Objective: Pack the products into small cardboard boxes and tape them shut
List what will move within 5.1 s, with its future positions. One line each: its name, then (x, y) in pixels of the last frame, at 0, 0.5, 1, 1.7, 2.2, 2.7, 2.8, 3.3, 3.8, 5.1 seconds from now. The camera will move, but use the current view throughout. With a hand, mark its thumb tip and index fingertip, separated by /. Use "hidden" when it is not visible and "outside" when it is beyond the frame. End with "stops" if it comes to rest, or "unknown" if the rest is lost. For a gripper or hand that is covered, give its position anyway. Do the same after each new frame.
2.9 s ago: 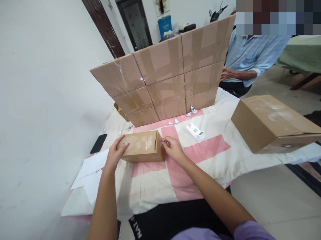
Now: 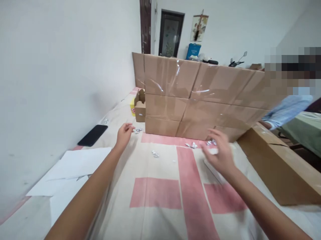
small cardboard box with shiny tape: (141, 107) (145, 102) (119, 84) (192, 178) (185, 184) (194, 203) (197, 204) (199, 206) (193, 183) (184, 171)
yellow product carton: (133, 106) (134, 103) (148, 127) (208, 234) outside (233, 184) (228, 192) (186, 189) (190, 175) hidden
left hand: (134, 127)/(133, 126) (131, 103)/(133, 104) unknown
right hand: (203, 147)/(207, 136) (129, 106)/(133, 105) (108, 98)/(111, 107) (241, 202)/(255, 223) (220, 213)/(208, 187) (230, 221)/(236, 198) (230, 216)/(237, 196) (232, 225)/(242, 207) (225, 202)/(234, 184) (214, 176)/(207, 170)

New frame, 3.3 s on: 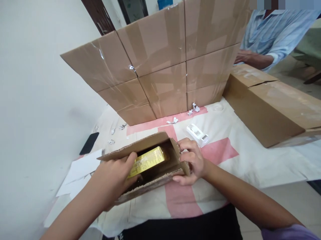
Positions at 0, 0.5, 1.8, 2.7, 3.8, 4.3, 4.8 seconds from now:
small cardboard box with shiny tape: (148, 173) (148, 156) (156, 148) (150, 146) stops
yellow product carton: (144, 163) (150, 150) hidden hidden hidden hidden hidden
left hand: (134, 171)/(131, 163) (142, 157)/(141, 148) (129, 154)/(136, 146) (164, 162)/(157, 144) (209, 139)/(192, 123) (207, 140)/(192, 124) (206, 140)/(200, 128)
right hand: (175, 180)/(180, 164) (174, 163)/(178, 146) (173, 143)/(167, 140) (203, 123)/(203, 134) (205, 139)/(217, 148) (206, 141)/(216, 149) unknown

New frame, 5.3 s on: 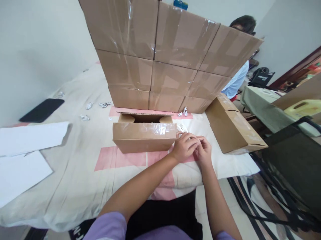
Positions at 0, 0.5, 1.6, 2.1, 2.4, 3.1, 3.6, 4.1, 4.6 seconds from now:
small cardboard box with shiny tape: (144, 133) (146, 131) (140, 138) (139, 142) (141, 139) (136, 123) stops
left hand: (197, 142)/(198, 144) (155, 129)/(151, 140) (142, 121)/(140, 123) (139, 125)/(135, 125) (139, 123)/(136, 122) (194, 115)/(194, 114) (184, 113)/(186, 113) (184, 110)/(186, 110) (183, 111)/(185, 110)
right hand: (196, 141)/(195, 142) (167, 123)/(171, 107) (190, 115)/(188, 116) (188, 115)/(188, 114) (186, 116)/(187, 115) (189, 114)/(188, 115) (187, 114)/(187, 110) (188, 113)/(185, 112) (190, 113)/(188, 109)

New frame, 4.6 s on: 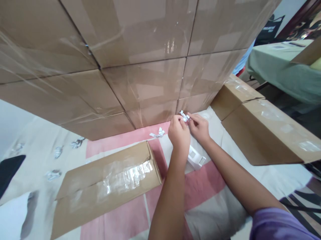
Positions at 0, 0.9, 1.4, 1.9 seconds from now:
crumpled white tape scraps: (184, 117) (190, 116) (191, 120) hidden
left hand: (180, 120)/(183, 119) (182, 120)/(183, 117) (187, 120)/(189, 118) (193, 137)/(190, 122)
right hand: (191, 119)/(187, 113) (195, 115)/(194, 118) (191, 120)/(190, 119) unknown

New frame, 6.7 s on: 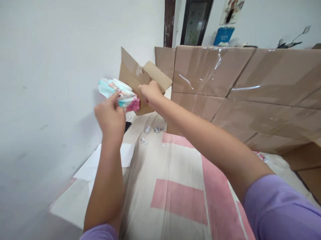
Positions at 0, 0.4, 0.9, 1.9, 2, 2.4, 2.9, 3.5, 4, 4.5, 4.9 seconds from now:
small cardboard box with notched flaps: (143, 81) (160, 120) (199, 174) (201, 167) (207, 175) (194, 190) (192, 182) (195, 178) (195, 179) (206, 196) (207, 205)
pink and teal wet wipes pack: (119, 94) (136, 156) (208, 231) (203, 185) (202, 177) (234, 171) (209, 162) (196, 176) (197, 179) (197, 193) (193, 199)
left hand: (117, 106)/(119, 93) (147, 203)/(142, 188) outside unknown
right hand: (139, 88)/(140, 87) (172, 153)/(173, 160) (255, 227)/outside (260, 220)/(262, 192) (263, 223)/(265, 194) (259, 216)/(263, 188) (255, 212)/(262, 189) (254, 221)/(264, 193) (259, 213)/(267, 193) (263, 215)/(266, 194) (256, 227)/(262, 199)

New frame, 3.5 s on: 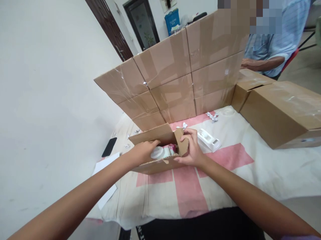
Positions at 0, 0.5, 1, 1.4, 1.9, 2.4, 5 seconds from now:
small cardboard box with notched flaps: (158, 153) (156, 154) (162, 161) (164, 166) (154, 156) (162, 161) (155, 151)
pink and teal wet wipes pack: (163, 152) (165, 154) (166, 163) (168, 169) (164, 164) (164, 164) hidden
left hand: (158, 158)/(159, 149) (154, 154)/(152, 153) (156, 157)/(153, 153) (156, 163)/(156, 162) (152, 150)/(153, 153) (141, 170)/(144, 166) (214, 144)/(207, 131)
right hand: (172, 160)/(180, 141) (173, 154)/(181, 140) (175, 154)/(181, 141) (173, 163)/(181, 145) (174, 157)/(172, 136) (172, 159)/(166, 147) (217, 148)/(219, 151)

